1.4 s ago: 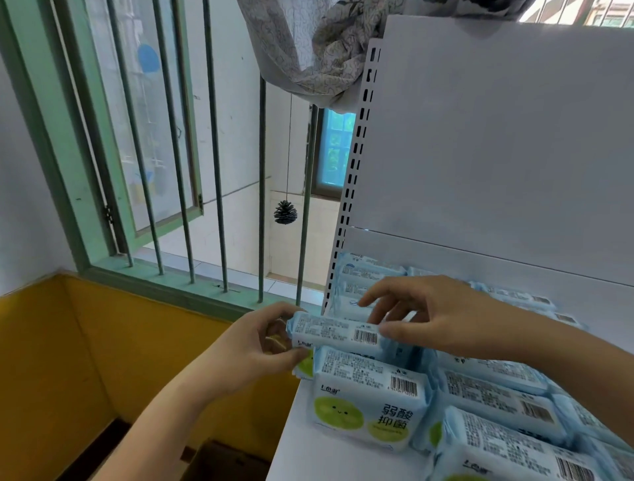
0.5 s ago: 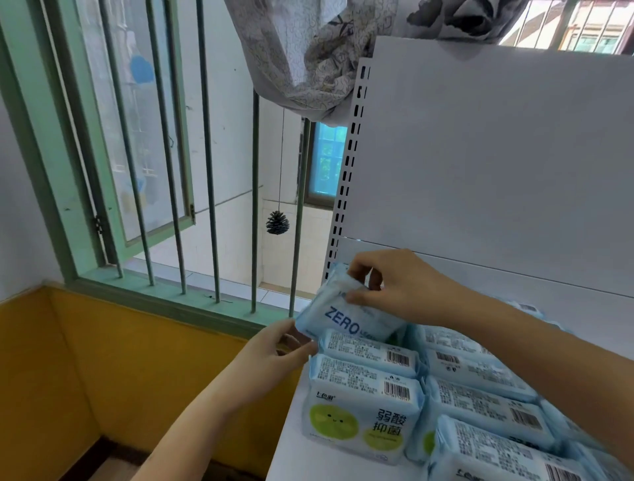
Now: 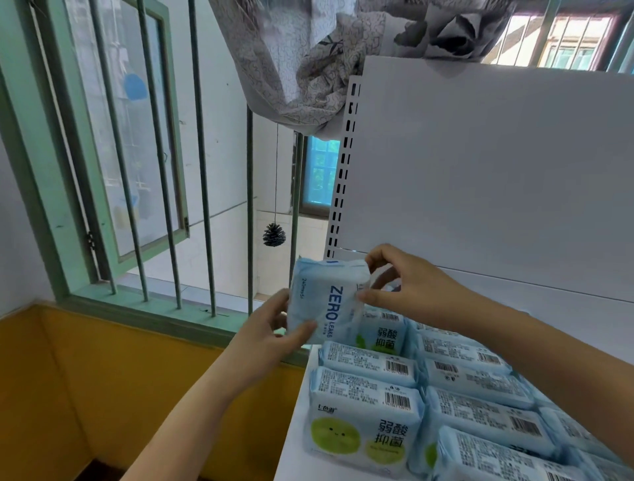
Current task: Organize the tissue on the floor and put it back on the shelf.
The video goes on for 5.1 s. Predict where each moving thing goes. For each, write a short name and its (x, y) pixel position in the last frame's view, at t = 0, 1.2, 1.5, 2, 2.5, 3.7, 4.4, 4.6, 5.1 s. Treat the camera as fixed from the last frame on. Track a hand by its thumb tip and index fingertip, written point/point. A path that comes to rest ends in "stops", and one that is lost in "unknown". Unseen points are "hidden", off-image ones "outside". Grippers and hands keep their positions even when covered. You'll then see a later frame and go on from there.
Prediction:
light blue tissue pack: (328, 300) (330, 293) (332, 271) (349, 268) (356, 322) (372, 332) stops
light blue tissue pack: (356, 284) (356, 284) (356, 284) (356, 284) (356, 284) (356, 284) (350, 273) (351, 249) (358, 223)
left hand: (318, 325)/(315, 299) (309, 321)/(309, 297) (309, 299)/(306, 274) (333, 314)/(325, 283) (350, 427)/(336, 337) (316, 283)/(312, 281) (331, 267)/(324, 273) (324, 238)/(318, 245) (319, 222)/(313, 203)
right hand: (354, 291)/(358, 269) (370, 285)/(368, 270) (375, 275)/(373, 259) (344, 238)/(344, 231) (346, 327)/(323, 290) (452, 328)/(430, 285) (370, 269)/(376, 268) (366, 242)/(370, 219) (371, 206)/(379, 214)

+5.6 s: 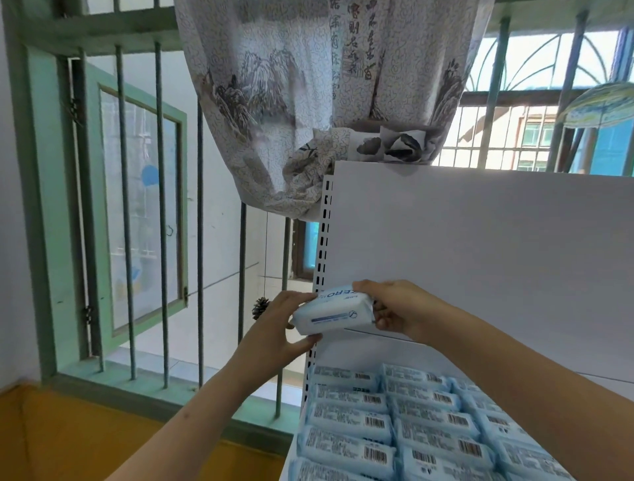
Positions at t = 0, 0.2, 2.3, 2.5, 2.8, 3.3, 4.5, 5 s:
light blue tissue pack: (334, 310) (341, 308) (354, 369) stops
light blue tissue pack: (510, 430) (510, 430) (510, 430) (510, 430) (510, 430) (510, 430) outside (609, 449)
left hand: (322, 335)/(318, 291) (334, 343)/(324, 295) unknown
right hand: (351, 283)/(357, 301) (350, 277)/(363, 289) (564, 403)/(525, 417) outside/(596, 412) outside outside outside outside

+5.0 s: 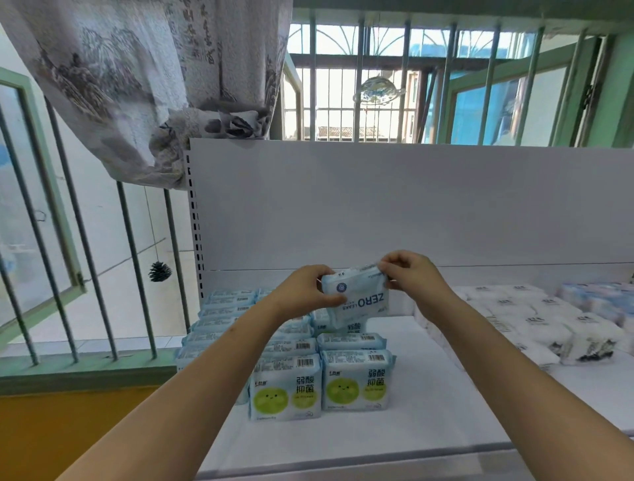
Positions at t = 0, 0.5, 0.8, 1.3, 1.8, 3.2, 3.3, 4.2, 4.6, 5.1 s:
light blue tissue pack: (356, 296) (365, 266) (359, 262) (355, 290) (360, 310) (345, 325) stops
light blue tissue pack: (287, 330) (287, 330) (287, 330) (287, 330) (287, 330) (274, 282) (276, 275) (287, 309) (270, 333) (280, 329)
left hand: (346, 297)/(339, 282) (364, 283)/(354, 258) (343, 272)/(345, 277) (306, 306)/(299, 289) (299, 337)/(289, 317) (281, 264)/(270, 271) (274, 264)/(273, 271) (225, 333)/(217, 317) (225, 330)/(215, 318) (283, 389)/(278, 325)
right hand: (379, 264)/(379, 267) (377, 252)/(369, 259) (371, 258)/(362, 253) (368, 289)/(365, 275) (373, 305)/(364, 295) (282, 246)/(285, 262) (281, 259)/(280, 264) (288, 300)/(291, 282) (273, 327)/(273, 316) (352, 388)/(348, 318)

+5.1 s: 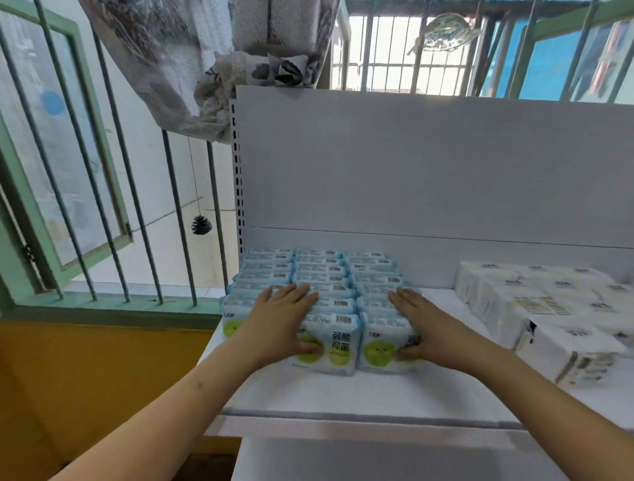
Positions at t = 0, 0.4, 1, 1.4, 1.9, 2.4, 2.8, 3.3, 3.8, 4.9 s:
white tissue pack with cat print: (535, 312) (535, 312) (535, 312) (535, 312) (535, 312) (538, 312) (540, 309) (570, 279) (575, 281) (559, 303)
left hand: (322, 346)/(318, 286) (358, 350)/(355, 278) (373, 351)/(363, 281) (544, 316)/(513, 279) (526, 313)/(536, 319) (504, 334)/(508, 339) (503, 320)/(508, 324) (539, 263)/(536, 250) (581, 300)/(550, 253) (554, 307)/(539, 280)
right hand: (390, 354)/(390, 286) (396, 336)/(428, 272) (425, 298)/(394, 304) (626, 330)/(603, 309) (626, 319)/(605, 310) (583, 303)/(580, 334) (591, 295)/(568, 319) (603, 274)/(583, 247) (626, 249)/(566, 262) (612, 308)/(595, 303)

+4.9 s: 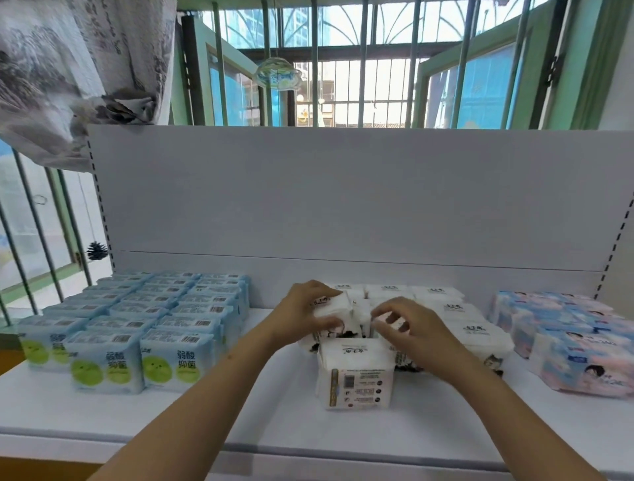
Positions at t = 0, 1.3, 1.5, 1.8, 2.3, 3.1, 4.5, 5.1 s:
white tissue pack with cat print: (335, 317) (347, 325) stops
white tissue pack with cat print: (356, 373) (352, 372) (350, 362) (353, 358) (361, 368) (350, 372) stops
left hand: (343, 323)/(342, 295) (335, 376)/(320, 351) (336, 394)/(312, 326) (346, 394)/(324, 330) (351, 385)/(322, 319) (311, 320)/(316, 319) (353, 306)/(342, 280) (368, 390)/(321, 326)
right hand: (372, 321)/(370, 317) (361, 402)/(379, 359) (397, 366)/(394, 325) (381, 351)/(377, 345) (344, 371)/(341, 328) (484, 319)/(483, 304) (455, 317)/(456, 288) (414, 348)/(423, 316)

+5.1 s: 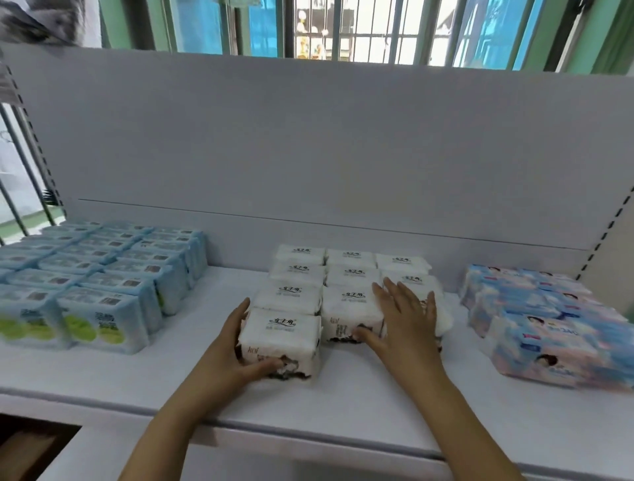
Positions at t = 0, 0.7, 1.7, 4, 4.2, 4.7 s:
left hand: (285, 368)/(255, 294) (243, 339)/(209, 289) (22, 309)/(6, 265) (26, 211)/(65, 232) outside/(15, 195) (127, 202)/(143, 175)
right hand: (354, 324)/(375, 289) (283, 315)/(292, 287) (70, 284)/(127, 251) (185, 232)/(154, 246) (205, 232)/(218, 238) (222, 206)/(249, 198)

